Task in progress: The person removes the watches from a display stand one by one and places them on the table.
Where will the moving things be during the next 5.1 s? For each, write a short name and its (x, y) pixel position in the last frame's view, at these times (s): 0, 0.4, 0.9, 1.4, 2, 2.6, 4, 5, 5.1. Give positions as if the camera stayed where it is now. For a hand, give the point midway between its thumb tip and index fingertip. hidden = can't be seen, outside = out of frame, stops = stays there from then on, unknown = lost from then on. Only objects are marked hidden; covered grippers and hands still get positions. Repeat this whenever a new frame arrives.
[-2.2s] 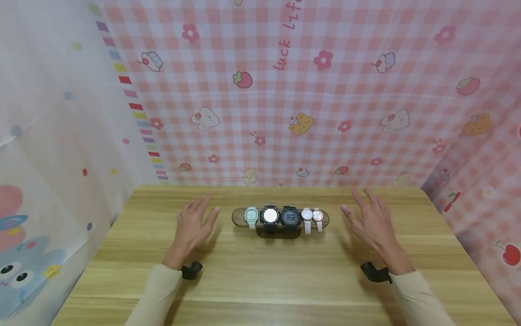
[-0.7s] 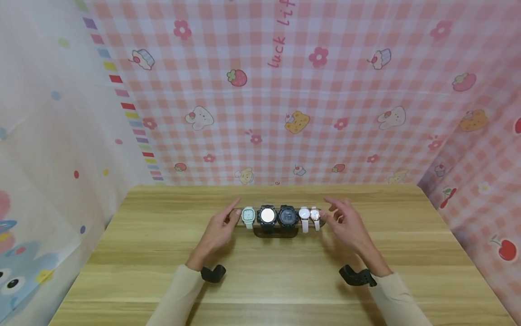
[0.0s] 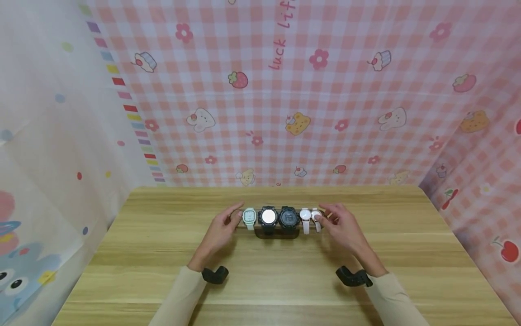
small rose-gold watch with cream strap: (317, 217) (317, 217) (316, 217) (317, 216) (321, 216) (325, 216) (328, 229) (317, 256) (316, 257)
right hand: (313, 209) (313, 210) (311, 210) (311, 208) (314, 208) (318, 209) (321, 225) (310, 249) (310, 250)

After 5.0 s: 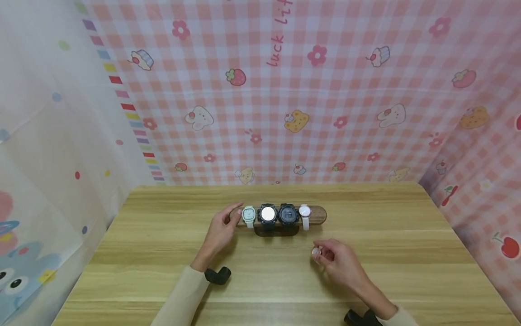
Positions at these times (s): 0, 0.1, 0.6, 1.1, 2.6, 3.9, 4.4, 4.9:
right hand: (310, 247) (309, 248) (306, 252) (303, 254) (312, 209) (300, 203) stops

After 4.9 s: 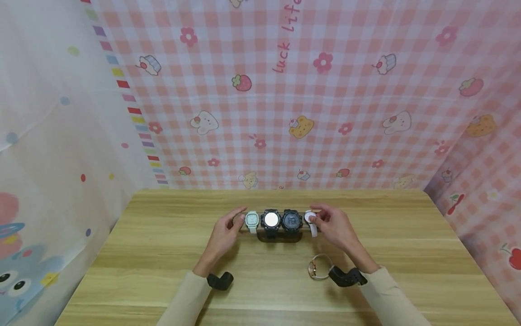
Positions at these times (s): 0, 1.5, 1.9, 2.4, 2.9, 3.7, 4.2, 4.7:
white-faced watch with pale pink strap: (310, 220) (328, 221) (326, 225) (316, 236) (304, 244) (292, 256) (289, 261) (286, 263)
right hand: (307, 210) (322, 212) (321, 217) (310, 226) (297, 236) (285, 248) (283, 251) (280, 254)

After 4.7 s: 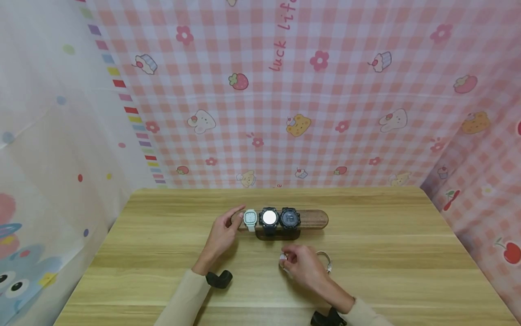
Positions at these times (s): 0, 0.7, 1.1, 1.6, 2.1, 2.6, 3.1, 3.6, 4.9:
white-faced watch with pale pink strap: (284, 261) (283, 262) (282, 262) (281, 263) (293, 267) stops
black digital sports watch: (290, 218) (290, 218) (290, 218) (290, 218) (290, 218) (290, 218) (290, 218) (289, 218) (303, 218)
right hand: (278, 252) (277, 256) (276, 257) (274, 257) (282, 244) (291, 219) (289, 213) (287, 214) (300, 213)

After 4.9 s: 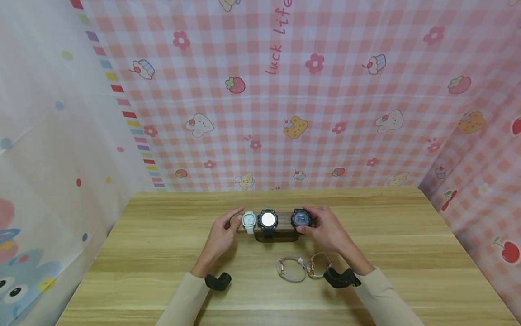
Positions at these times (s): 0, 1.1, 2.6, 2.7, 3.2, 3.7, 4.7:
black digital sports watch: (301, 219) (318, 219) (327, 218) (323, 219) (294, 239) (269, 257) (256, 268)
right hand: (298, 214) (313, 214) (318, 214) (315, 216) (286, 235) (262, 252) (251, 261)

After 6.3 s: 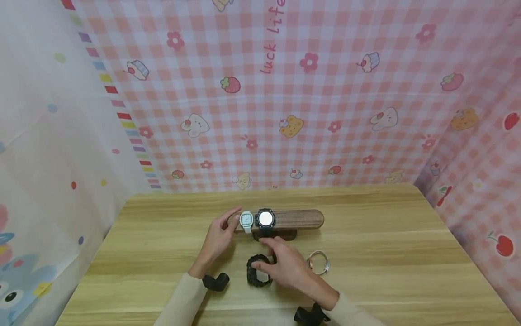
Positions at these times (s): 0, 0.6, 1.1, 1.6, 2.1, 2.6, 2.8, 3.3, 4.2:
right hand: (255, 247) (310, 207) (304, 211) stops

